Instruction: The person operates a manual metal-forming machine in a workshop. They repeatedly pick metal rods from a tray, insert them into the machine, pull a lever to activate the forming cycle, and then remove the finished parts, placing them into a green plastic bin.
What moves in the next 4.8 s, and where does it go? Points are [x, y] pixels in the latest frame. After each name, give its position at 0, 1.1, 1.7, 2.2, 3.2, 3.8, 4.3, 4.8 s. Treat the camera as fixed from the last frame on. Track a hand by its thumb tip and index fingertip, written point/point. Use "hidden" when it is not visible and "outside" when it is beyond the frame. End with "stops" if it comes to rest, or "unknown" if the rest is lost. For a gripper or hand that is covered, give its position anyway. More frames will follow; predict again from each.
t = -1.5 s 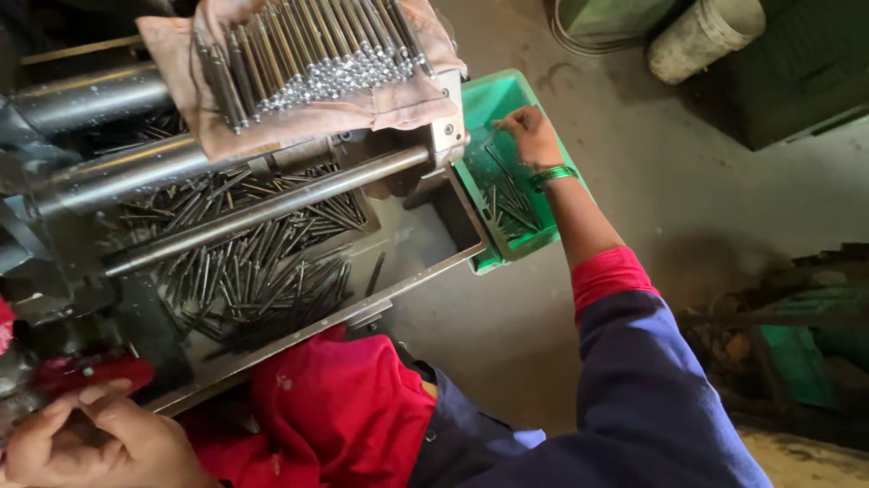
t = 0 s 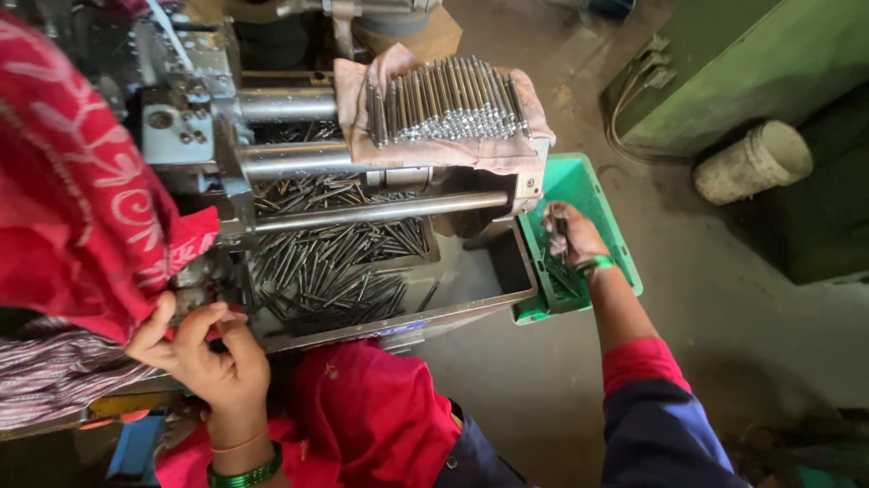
small bunch of steel rods: [558, 237] [455, 74] hidden hidden hidden hidden hidden hidden
thin steel rod: hidden hidden hidden [326, 22] [328, 186] [243, 94] [254, 100] [252, 100]
left hand: [215, 315]/[214, 303] [241, 300]/[240, 274] [222, 316]/[224, 291] [225, 314]/[227, 286] [216, 328]/[226, 308] [217, 310]/[228, 302] stops
right hand: [555, 209]/[545, 211] [459, 82]/[457, 59] [389, 83]/[378, 70] [348, 26]/[342, 17] [319, 201]/[310, 182] [235, 84]/[242, 85] [210, 63]/[209, 70] [218, 64]/[197, 67]

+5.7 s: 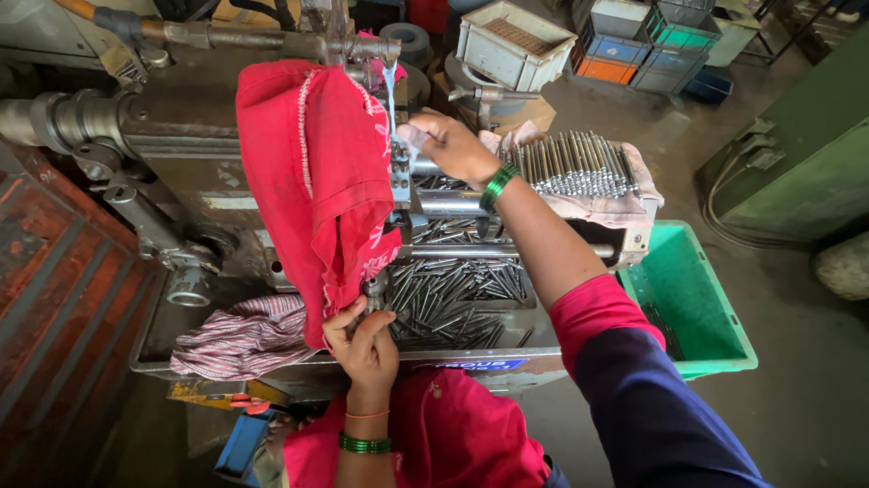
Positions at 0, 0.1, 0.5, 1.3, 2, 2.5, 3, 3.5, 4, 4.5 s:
thin steel rod: [425, 145] [426, 143] [428, 134] [408, 136] hidden hidden hidden hidden hidden hidden
left hand: [377, 316]/[388, 315] [377, 317]/[389, 315] [377, 317]/[389, 312] [379, 316]/[391, 311] [376, 322]/[389, 314] [370, 329]/[380, 329] [365, 328]/[364, 344] [364, 319]/[363, 328] [364, 335]/[366, 338] [358, 339]/[355, 345]
right hand: [403, 133]/[410, 150] [417, 132]/[425, 151] [457, 115]/[445, 118] [428, 135]/[415, 124] [438, 137]/[405, 127] [490, 299]/[482, 288] [530, 293]/[523, 288] [573, 287]/[564, 285] [568, 289]/[561, 287] [563, 286]/[554, 286]

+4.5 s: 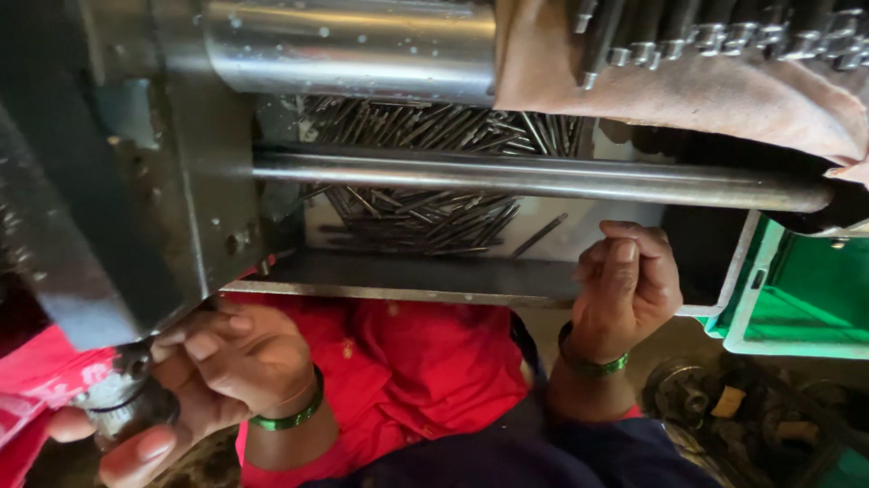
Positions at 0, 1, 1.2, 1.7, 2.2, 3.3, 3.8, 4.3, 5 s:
left hand: [181, 353]/[177, 364] [224, 314]/[182, 376] [221, 311]/[199, 364] [221, 331]/[195, 375] [224, 331]/[199, 373] [194, 365]/[170, 389] outside outside outside
right hand: [629, 242]/[612, 229] [396, 256]/[374, 249] [360, 251]/[344, 241] [334, 254]/[335, 236] [327, 244]/[332, 224] [336, 202]/[304, 191] [429, 271]/[438, 247] [543, 249]/[551, 240] [543, 243]/[547, 232]

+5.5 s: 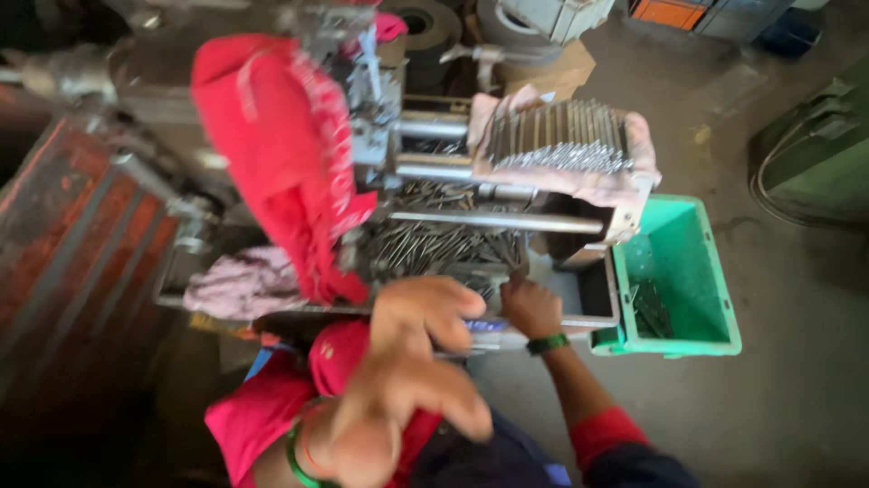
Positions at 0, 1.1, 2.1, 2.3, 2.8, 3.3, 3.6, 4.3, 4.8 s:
thin steel rod: [521, 260] [517, 264] [511, 252] [511, 251] [518, 251] [520, 247] [520, 247] [406, 141] [403, 133]
left hand: [421, 412]/[477, 400] [370, 293]/[379, 274] [373, 275]/[378, 268] [373, 272]/[377, 268] [375, 275]/[380, 269] [378, 280]/[384, 275] stops
right hand: [506, 286]/[517, 287] [502, 281]/[514, 289] [501, 278]/[511, 272] [500, 275]/[510, 270] [504, 277]/[517, 269] [506, 274]/[517, 268] [506, 270]/[517, 264] [391, 107]/[393, 110] [383, 102]/[381, 101]

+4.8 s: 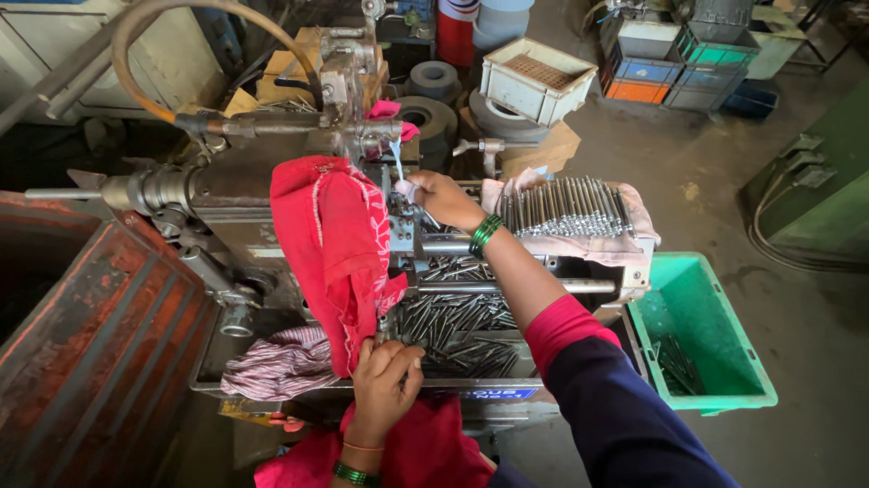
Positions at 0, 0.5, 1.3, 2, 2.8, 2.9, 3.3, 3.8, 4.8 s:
thin steel rod: [426, 216] [418, 212] [423, 184] hidden hidden hidden hidden hidden hidden
thin steel rod: hidden hidden hidden hidden hidden hidden hidden [522, 238] [548, 316]
left hand: [416, 358]/[419, 352] [415, 356]/[417, 350] [412, 357]/[414, 354] [413, 357]/[416, 352] [413, 361]/[416, 356] [413, 361]/[415, 356] [413, 358]/[416, 354] [414, 358]/[417, 352] [401, 371]/[395, 343]
right hand: [407, 190]/[405, 189] [403, 194]/[403, 191] [449, 173]/[440, 173] [430, 184]/[409, 176] [428, 198]/[413, 186] [435, 215]/[429, 198] [510, 191]/[521, 182] [506, 228]/[508, 227] [533, 334]/[537, 330]

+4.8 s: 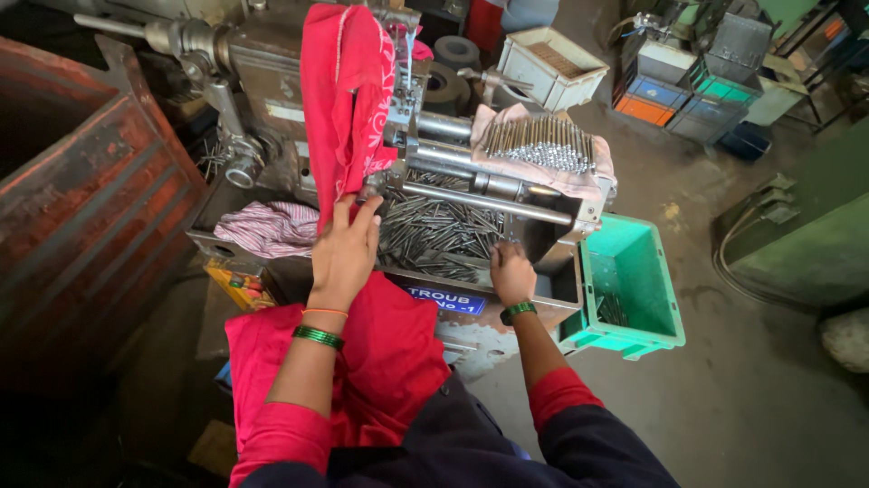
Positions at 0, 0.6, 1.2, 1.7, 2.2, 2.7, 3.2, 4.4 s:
left hand: [376, 221]/[376, 199] [375, 209]/[375, 200] [370, 209]/[372, 202] stops

